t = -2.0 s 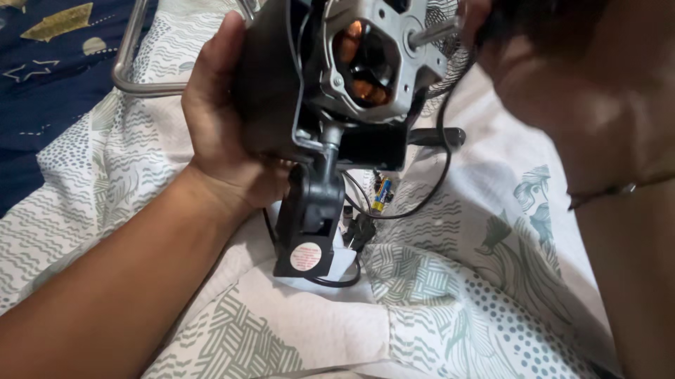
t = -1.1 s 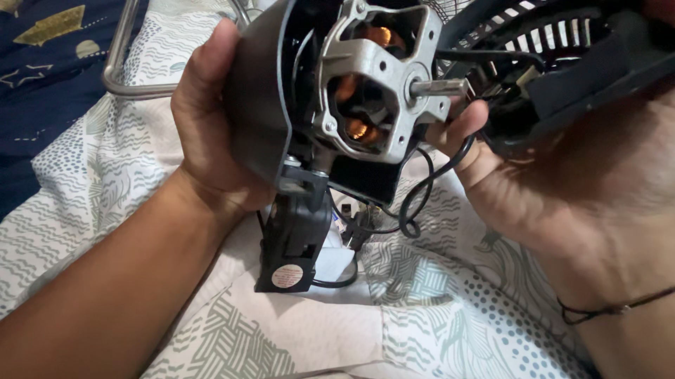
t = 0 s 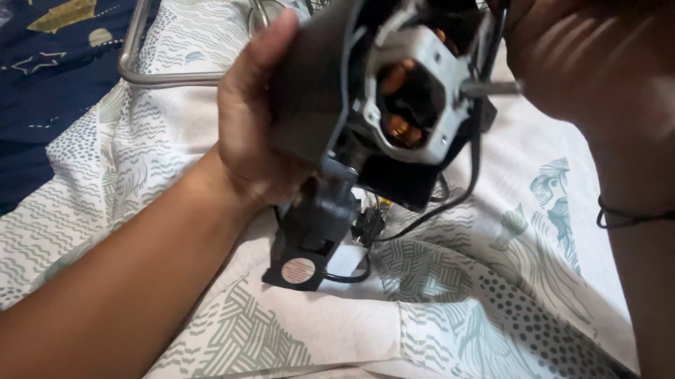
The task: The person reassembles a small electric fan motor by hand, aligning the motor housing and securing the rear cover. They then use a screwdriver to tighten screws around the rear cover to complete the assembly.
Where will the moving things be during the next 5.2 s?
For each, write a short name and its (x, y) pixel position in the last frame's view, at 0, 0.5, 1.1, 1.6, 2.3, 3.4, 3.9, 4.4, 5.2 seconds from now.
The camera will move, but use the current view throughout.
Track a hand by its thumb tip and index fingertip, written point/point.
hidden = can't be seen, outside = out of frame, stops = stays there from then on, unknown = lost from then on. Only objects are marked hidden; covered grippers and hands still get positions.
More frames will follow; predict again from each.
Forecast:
fan motor in black housing: (374, 100) (336, 74) (314, 64) (347, 65) (365, 115) (354, 110) (375, 116) (366, 148) (381, 174)
black vented motor cover: (588, 25) (584, 44) (470, 30) (487, 65) (463, 86) (427, 94) (463, 75) (424, 91) (378, 73)
black power cord: (464, 195) (491, 171) (430, 203) stops
left hand: (280, 19)/(366, 40) (234, 28)/(317, 26) (208, 13)/(301, 9) (272, 11)/(347, 13) (372, 109)/(347, 75) (342, 124)/(352, 87) (367, 125)/(354, 99) (373, 98)/(364, 105) (392, 148)/(366, 115)
right hand: outside (584, 16)/(524, 26) (427, 58)/(453, 8) (566, 0)/(457, 18) (432, 121)/(460, 69) (383, 152)/(446, 45) (444, 95)/(448, 72) (463, 51)/(420, 91) (438, 81)/(419, 93)

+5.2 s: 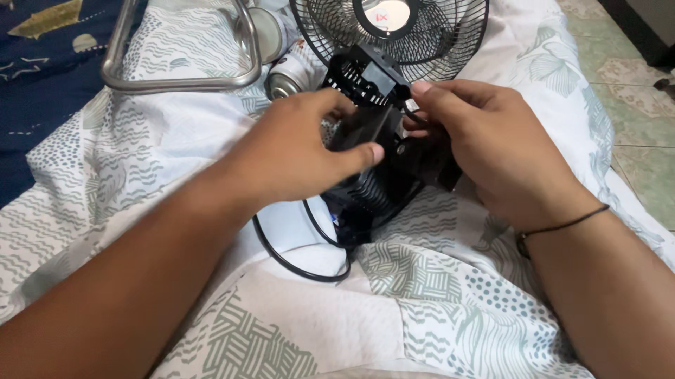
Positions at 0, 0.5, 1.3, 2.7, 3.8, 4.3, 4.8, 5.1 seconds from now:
fan motor in black housing: (369, 179) (365, 167) (356, 192) (348, 147) (350, 157) (370, 155) (388, 171) (388, 171)
black vented motor cover: (364, 79) (375, 68) (352, 78) (289, 44) (297, 49) (350, 41) (328, 61) (328, 61)
black power cord: (298, 270) (408, 198) (475, 167) (426, 140) (502, 61) (496, 71) (461, 98) (439, 118)
left hand: (378, 154)/(353, 121) (412, 139)/(365, 99) (400, 144)/(356, 137) (339, 59)/(326, 63) (349, 73)/(337, 77) (368, 83)/(345, 49) (478, 97)/(478, 105) (441, 45)/(435, 71)
right hand: (422, 87)/(404, 98) (431, 100)/(414, 83) (467, 104)/(440, 96) (381, 214)/(388, 214) (492, 79)/(491, 60) (511, 72)/(482, 73) (490, 85)/(466, 117) (467, 123)/(447, 142)

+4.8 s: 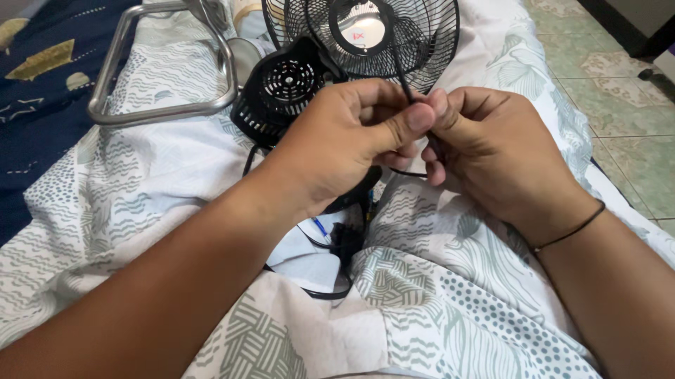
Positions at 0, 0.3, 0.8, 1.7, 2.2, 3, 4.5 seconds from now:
fan motor in black housing: (353, 189) (353, 189) (353, 189) (353, 189) (338, 180) (343, 177) (342, 196)
black vented motor cover: (285, 89) (285, 89) (285, 89) (285, 89) (328, 75) (312, 86) (333, 110)
black power cord: (417, 111) (400, 130) (413, 159) (453, 234) (456, 250) (470, 220) (448, 259)
left hand: (426, 109)/(431, 116) (388, 66)/(389, 88) (362, 70)/(380, 82) (376, 95)/(365, 129) (361, 115)/(321, 50) (348, 57)/(267, 50) (362, 131)/(302, 97)
right hand: (442, 96)/(426, 127) (426, 133)/(411, 151) (446, 220)/(451, 233) (374, 128)/(379, 109) (391, 130)/(402, 131) (431, 91)/(435, 100) (410, 210)/(394, 184)

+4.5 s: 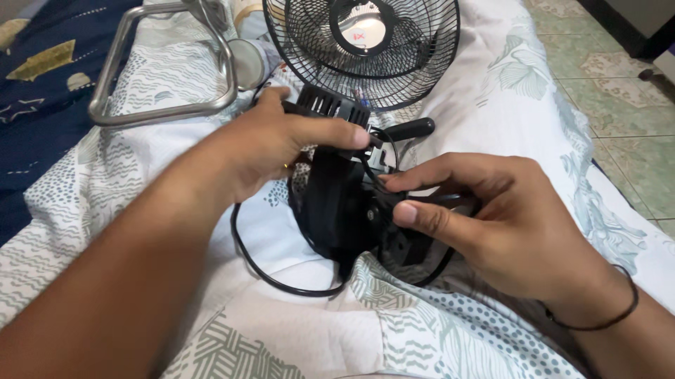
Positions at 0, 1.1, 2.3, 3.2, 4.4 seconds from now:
black vented motor cover: (329, 114) (346, 114) stops
black power cord: (441, 263) (467, 223) (439, 195) (386, 158) (386, 183)
left hand: (358, 136)/(300, 100) (369, 186)/(372, 178) (356, 170)/(342, 137) (367, 179)/(331, 140) (368, 189)/(334, 148)
right hand: (404, 215)/(389, 188) (477, 117)/(456, 114) (425, 127)/(408, 130) (401, 165)/(400, 145) (404, 195)/(399, 184)

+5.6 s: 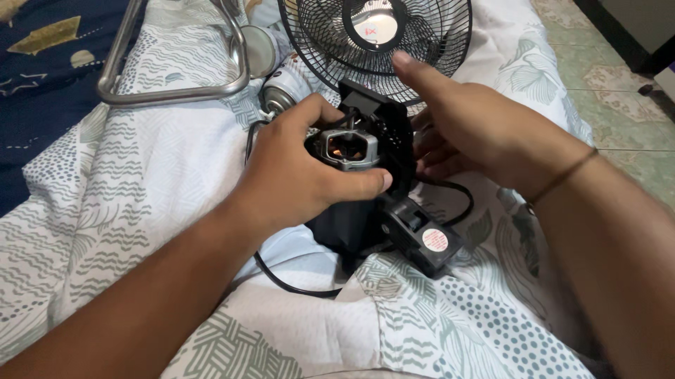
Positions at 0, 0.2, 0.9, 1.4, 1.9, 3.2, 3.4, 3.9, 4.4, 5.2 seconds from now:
fan motor in black housing: (348, 205) (345, 183) (353, 178) (349, 182) (351, 186) (359, 186) (357, 199) (349, 189) (377, 171) (373, 170)
black vented motor cover: (382, 121) (384, 115) (359, 81) (381, 61) (383, 68) (381, 118) (373, 125) (379, 132) (422, 101) (406, 114)
left hand: (381, 182)/(338, 132) (379, 185)/(340, 131) (381, 191)/(358, 131) (381, 187)/(355, 128) (384, 196)/(327, 136) (390, 209)/(320, 104) (389, 207)/(301, 97) (372, 207)/(321, 100) (381, 185)/(361, 105) (375, 184)/(354, 110)
right hand: (403, 64)/(405, 142) (371, 73)/(388, 138) (354, 106)/(386, 67) (432, 86)/(391, 81) (419, 117)/(387, 59) (384, 160)/(398, 97) (380, 179)/(393, 99) (389, 180)/(393, 119) (466, 126)/(418, 116) (443, 147)/(424, 117)

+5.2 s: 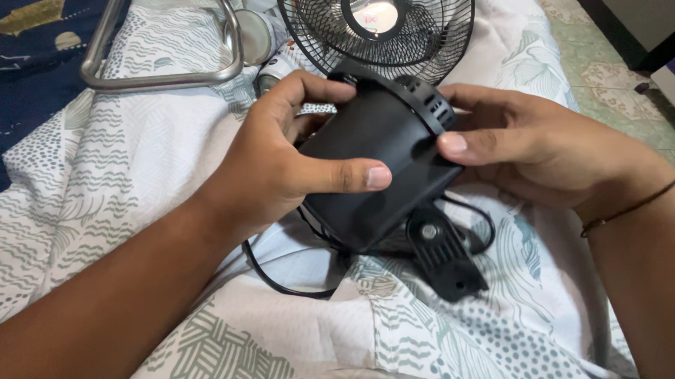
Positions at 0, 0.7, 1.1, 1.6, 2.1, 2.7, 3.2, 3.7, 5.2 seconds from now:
fan motor in black housing: (374, 163) (351, 176) (359, 178) (373, 201) (370, 203) (363, 201) (361, 203) (413, 129) (375, 199)
black vented motor cover: (411, 103) (385, 94) (390, 103) (380, 114) (379, 118) (366, 114) (359, 121) (322, 158) (370, 109)
left hand: (377, 178)/(355, 98) (301, 67)/(350, 89) (338, 61)/(385, 91) (306, 72)/(364, 78) (362, 100)/(396, 127) (354, 101)/(395, 120) (333, 112)/(385, 113) (272, 191)/(359, 114) (343, 106)/(376, 129)
right hand: (449, 140)/(428, 108) (366, 174)/(401, 60) (367, 200)/(417, 72) (443, 129)/(402, 104) (430, 117)/(396, 134) (416, 131)/(387, 122) (424, 100)/(379, 126) (364, 204)/(394, 97) (410, 107)/(376, 153)

